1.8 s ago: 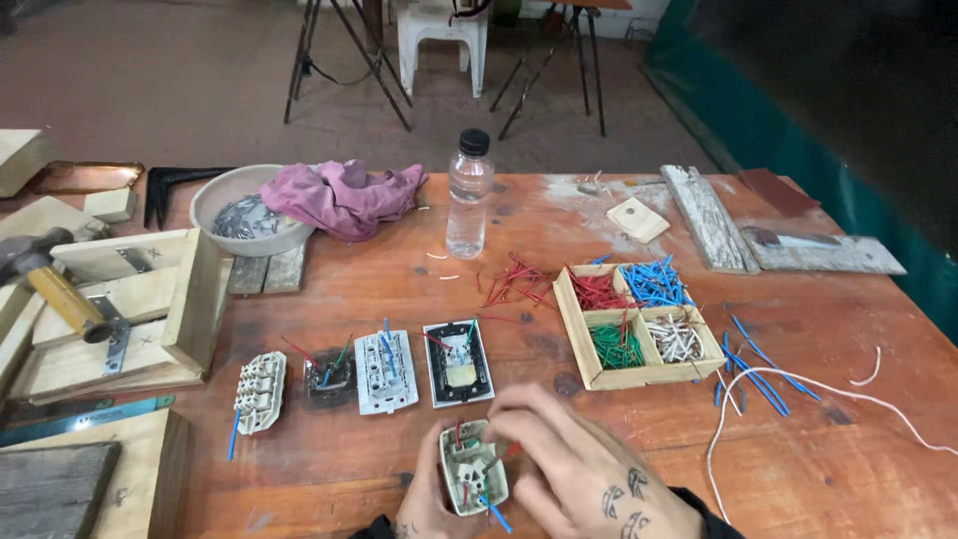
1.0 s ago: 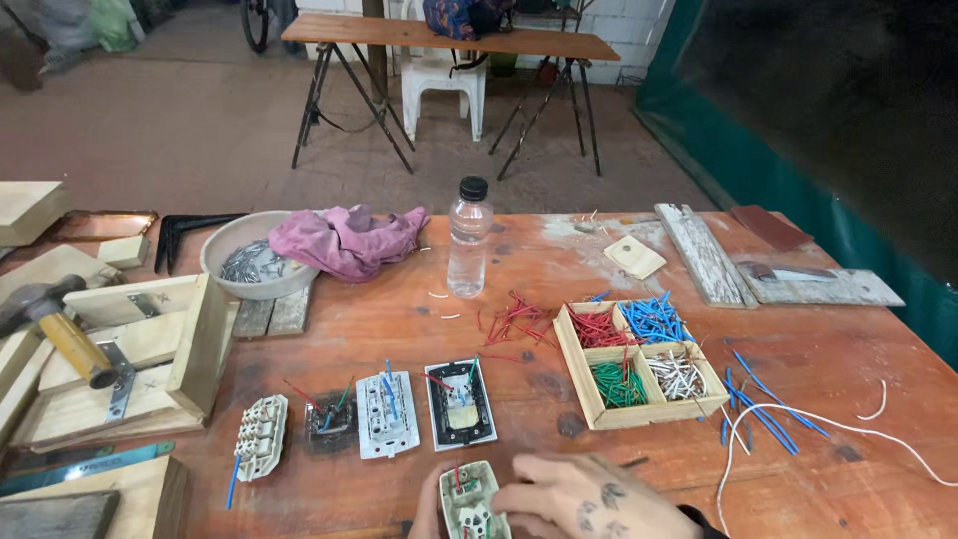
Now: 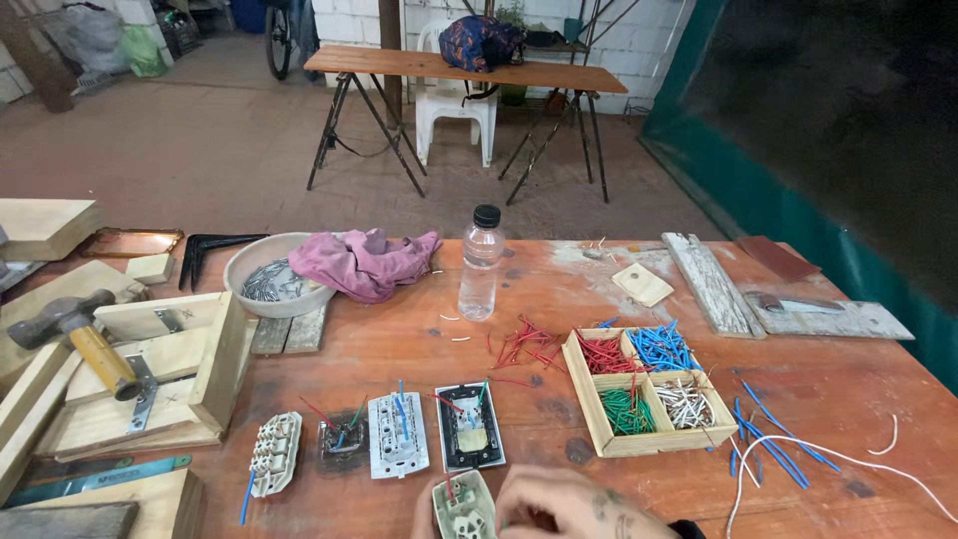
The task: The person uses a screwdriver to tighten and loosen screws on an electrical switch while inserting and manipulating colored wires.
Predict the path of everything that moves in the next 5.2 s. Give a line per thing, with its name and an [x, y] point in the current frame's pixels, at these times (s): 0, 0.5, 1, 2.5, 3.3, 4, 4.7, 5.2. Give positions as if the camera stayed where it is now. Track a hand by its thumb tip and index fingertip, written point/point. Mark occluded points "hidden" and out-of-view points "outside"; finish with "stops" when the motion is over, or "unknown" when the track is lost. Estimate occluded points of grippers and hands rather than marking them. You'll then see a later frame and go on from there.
beige electrical switch box: [464, 509] [454, 512] hidden outside outside [483, 537] stops
orange-handled screwdriver: [635, 489] [635, 489] hidden [605, 469] [537, 533] hidden hidden hidden
short green wire: hidden [590, 402] [637, 388] hidden hidden hidden hidden hidden
left hand: [468, 509]/[456, 478] [442, 480]/[462, 484] unknown
right hand: [502, 535]/[507, 527] [583, 413]/[578, 420] [641, 388]/[641, 390] [587, 473]/[580, 463] outside/[525, 517] outside/[498, 534] outside [518, 521]/[499, 500]

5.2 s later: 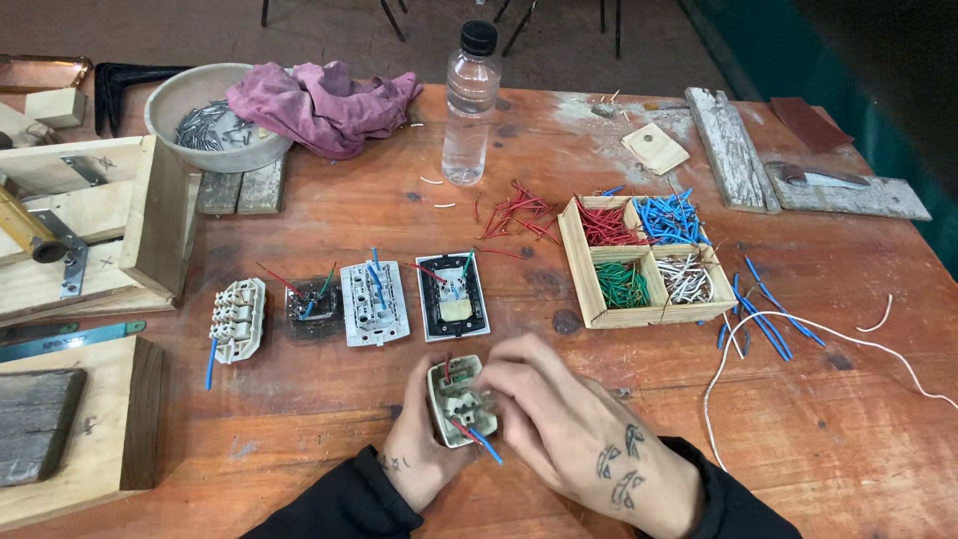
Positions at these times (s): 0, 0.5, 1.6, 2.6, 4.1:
right hand: [501, 401]/[481, 380] [485, 423]/[476, 407] [489, 414]/[474, 397] [496, 415]/[480, 389] [508, 423]/[468, 396]

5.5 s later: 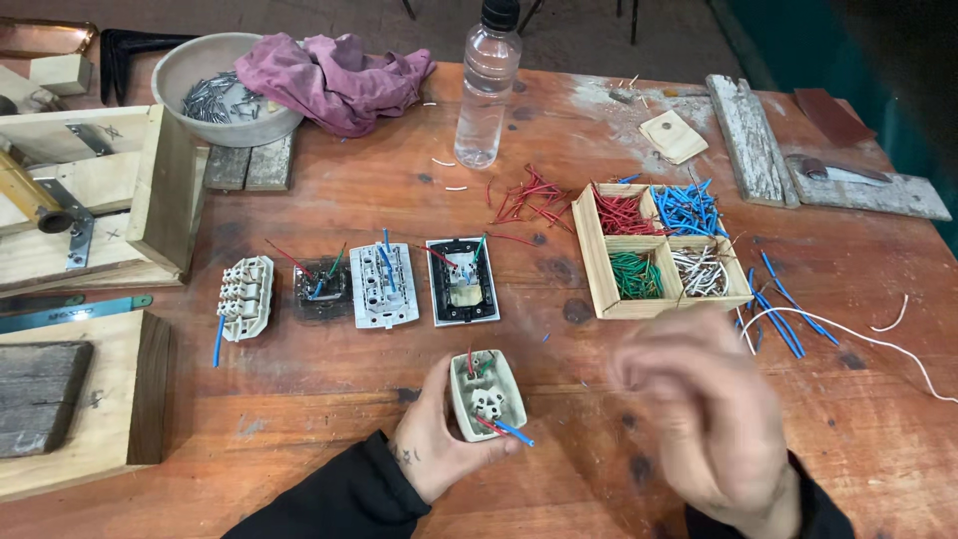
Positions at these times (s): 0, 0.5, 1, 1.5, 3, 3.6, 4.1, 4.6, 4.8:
beige electrical switch box: [486, 394] [473, 386] [468, 381] [472, 380] [471, 382] [466, 381] stops
orange-handled screwdriver: hidden [638, 409] [638, 409] hidden [532, 388] hidden hidden hidden hidden
left hand: [516, 444]/[487, 367] [491, 429]/[452, 344] [488, 425]/[450, 342] [503, 428]/[458, 344] [506, 431]/[460, 346] [503, 431]/[455, 343] [497, 422]/[455, 341] stops
right hand: [644, 390]/[611, 362] [511, 443]/[518, 432] [509, 426]/[503, 425] [583, 374]/[586, 364] [511, 404]/[527, 375] [520, 423]/[505, 417] [510, 412]/[493, 388] [498, 398]/[498, 385] [515, 406]/[496, 397]

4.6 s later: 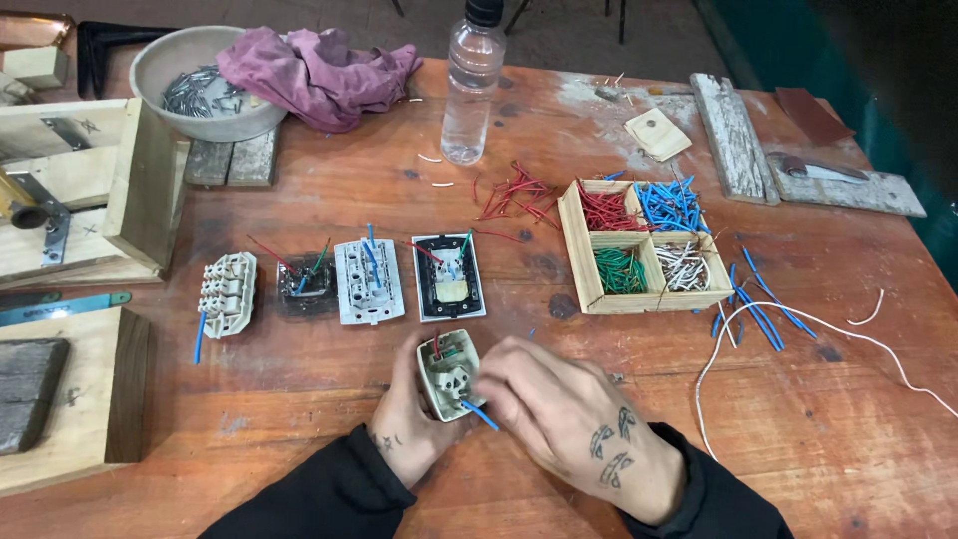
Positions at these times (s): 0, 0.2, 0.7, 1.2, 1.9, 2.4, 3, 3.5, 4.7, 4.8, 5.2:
right hand: [482, 391]/[482, 378] [498, 399]/[480, 391] [498, 387]/[479, 369] [486, 394]/[486, 379] [498, 389]/[483, 373] [492, 393]/[480, 370] [495, 392]/[484, 367] [493, 398]/[487, 374] [494, 403]/[480, 387] [504, 394]/[476, 370] [526, 380]/[511, 358]

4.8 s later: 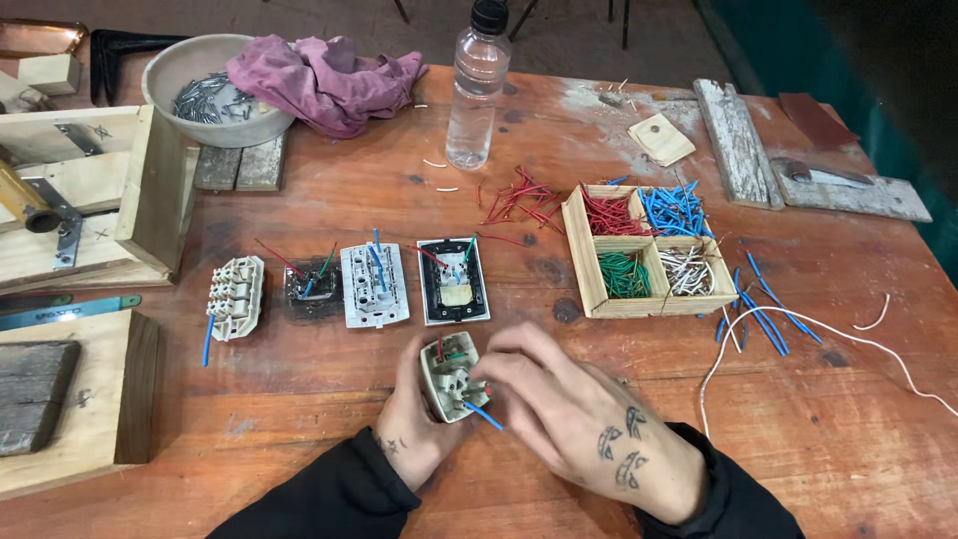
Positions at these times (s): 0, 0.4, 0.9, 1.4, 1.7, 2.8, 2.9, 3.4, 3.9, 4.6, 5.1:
beige electrical switch box: [454, 376] [453, 374] [454, 375] [472, 392] [469, 394] [454, 392] [452, 392] hidden hidden [449, 402] [461, 406]
orange-handled screwdriver: hidden [562, 389] [517, 404] [526, 382] [531, 373] hidden hidden hidden hidden hidden hidden
left hand: [488, 413]/[449, 336] [487, 419]/[440, 333] [486, 416]/[439, 333] [503, 438]/[456, 359] [495, 441]/[446, 354] [477, 429]/[448, 353] [469, 437]/[444, 348] [471, 423]/[489, 412] [461, 404]/[471, 413] [473, 408]/[474, 378] [479, 407]/[477, 402]
right hand: [505, 395]/[477, 372] [527, 381]/[512, 359] [524, 400]/[509, 382] [507, 383]/[494, 361] [507, 380]/[494, 358] [481, 429]/[467, 409] [481, 432]/[471, 415] [454, 426]/[470, 410] [448, 403]/[475, 402] [460, 388]/[475, 386] [474, 383]/[483, 379]

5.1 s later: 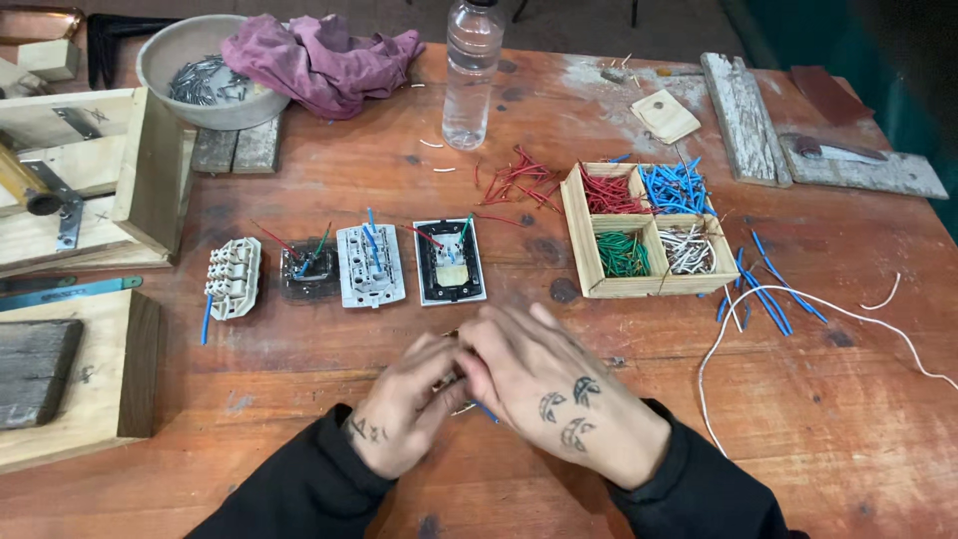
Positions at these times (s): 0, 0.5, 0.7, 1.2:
left hand: [470, 384]/[469, 379] [456, 390]/[460, 380] [464, 376]/[444, 377] [467, 414]/[435, 325]
right hand: [462, 359]/[472, 355] [458, 379]/[476, 368] [458, 361]/[474, 370] [517, 352]/[501, 305]

